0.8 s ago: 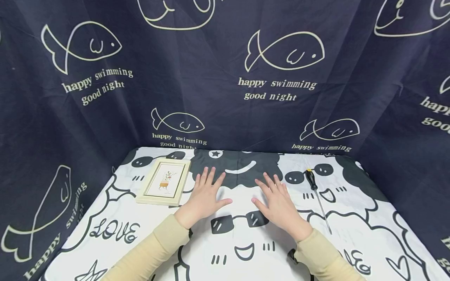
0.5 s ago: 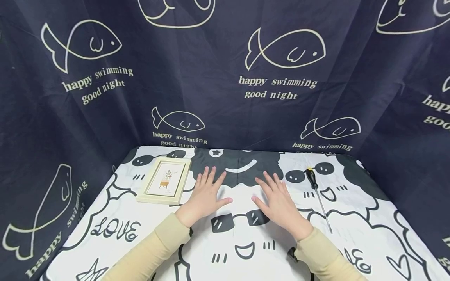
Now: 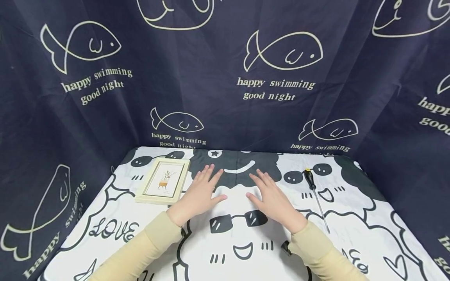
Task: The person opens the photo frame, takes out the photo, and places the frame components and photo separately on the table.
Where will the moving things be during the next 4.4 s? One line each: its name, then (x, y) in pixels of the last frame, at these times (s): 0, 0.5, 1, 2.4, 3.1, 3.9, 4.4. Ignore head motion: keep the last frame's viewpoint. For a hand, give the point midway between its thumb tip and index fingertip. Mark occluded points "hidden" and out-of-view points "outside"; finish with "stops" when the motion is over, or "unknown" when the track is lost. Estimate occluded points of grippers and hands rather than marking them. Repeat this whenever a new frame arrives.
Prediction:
cream wooden photo frame: (163, 180) (163, 180) (163, 180) (166, 179) (166, 179) (169, 176) (172, 172)
left hand: (228, 183) (202, 173) (167, 170) (152, 184) (151, 183) (154, 182) (157, 178)
right hand: (253, 184) (232, 172) (202, 173) (181, 194) (182, 193) (187, 190) (191, 186)

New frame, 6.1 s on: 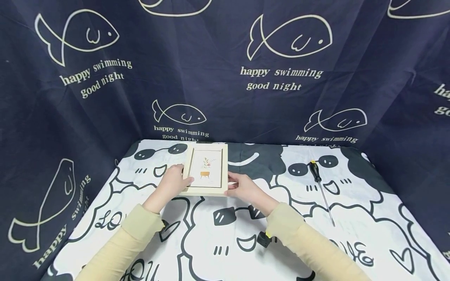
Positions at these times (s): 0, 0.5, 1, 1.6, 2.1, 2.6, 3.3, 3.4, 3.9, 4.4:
cream wooden photo frame: (205, 169) (217, 172) (230, 177) (239, 181) (244, 179) (246, 178) (243, 178) (243, 178) (241, 177) (238, 176)
left hand: (193, 174) (205, 177) (218, 181) (228, 188) (235, 193) (240, 193) (241, 196) (241, 196) (237, 175) (246, 147)
right hand: (228, 183) (242, 186) (255, 190) (262, 191) (265, 187) (264, 182) (257, 180) (256, 180) (253, 180) (247, 179)

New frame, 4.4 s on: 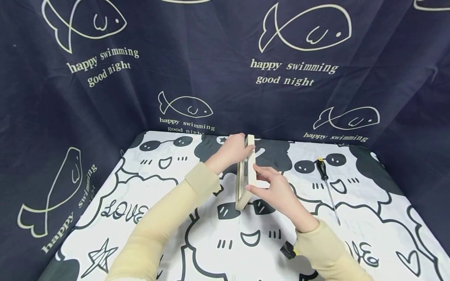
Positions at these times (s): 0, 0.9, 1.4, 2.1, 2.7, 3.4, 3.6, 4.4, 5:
cream wooden photo frame: (245, 173) (240, 173) (241, 174) (244, 172) (254, 173) (255, 174) (255, 174) (251, 170) (248, 172)
left hand: (254, 143) (250, 144) (250, 145) (254, 141) (265, 142) (265, 143) (263, 142) (251, 135) (243, 141)
right hand: (255, 176) (243, 175) (249, 170) (258, 174) (256, 179) (261, 179) (263, 179) (270, 174) (272, 174)

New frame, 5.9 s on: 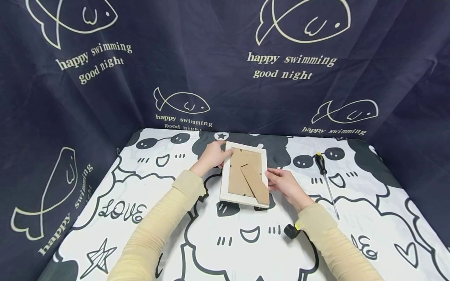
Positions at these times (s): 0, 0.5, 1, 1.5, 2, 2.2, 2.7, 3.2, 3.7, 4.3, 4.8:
left hand: (234, 145) (232, 151) (233, 152) (231, 152) (230, 159) (231, 162) (231, 163) (226, 162) (232, 189) (231, 200) (229, 201)
right hand: (270, 172) (270, 173) (271, 174) (269, 175) (267, 176) (267, 176) (267, 176) (268, 172) (267, 162) (265, 157) (264, 158)

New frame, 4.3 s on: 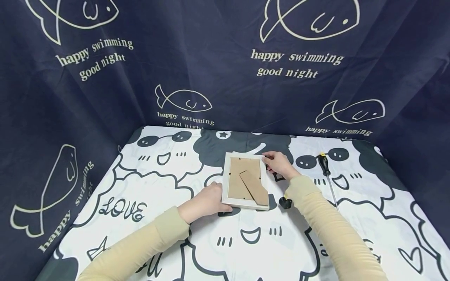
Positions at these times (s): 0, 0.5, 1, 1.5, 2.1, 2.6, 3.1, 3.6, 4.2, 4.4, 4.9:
left hand: (232, 200) (230, 201) (231, 201) (230, 197) (229, 194) (227, 190) (226, 185) (226, 180) (225, 177) stops
right hand: (267, 157) (266, 158) (267, 158) (268, 159) (273, 160) (277, 164) (281, 168) (285, 172) (285, 177) stops

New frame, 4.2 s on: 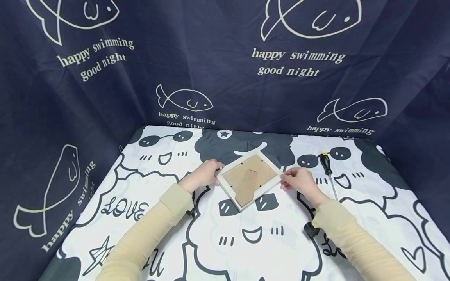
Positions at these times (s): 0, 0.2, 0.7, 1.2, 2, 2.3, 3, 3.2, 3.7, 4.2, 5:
black and yellow screwdriver: (330, 180) (330, 180) (330, 180) (330, 180) (330, 180) (330, 180) (326, 171) (327, 169) (335, 169) (347, 170) (343, 159)
right hand: (287, 176) (287, 177) (287, 179) (287, 178) (326, 150) (329, 153) (329, 158) (329, 154) (331, 141) (355, 128) (402, 142)

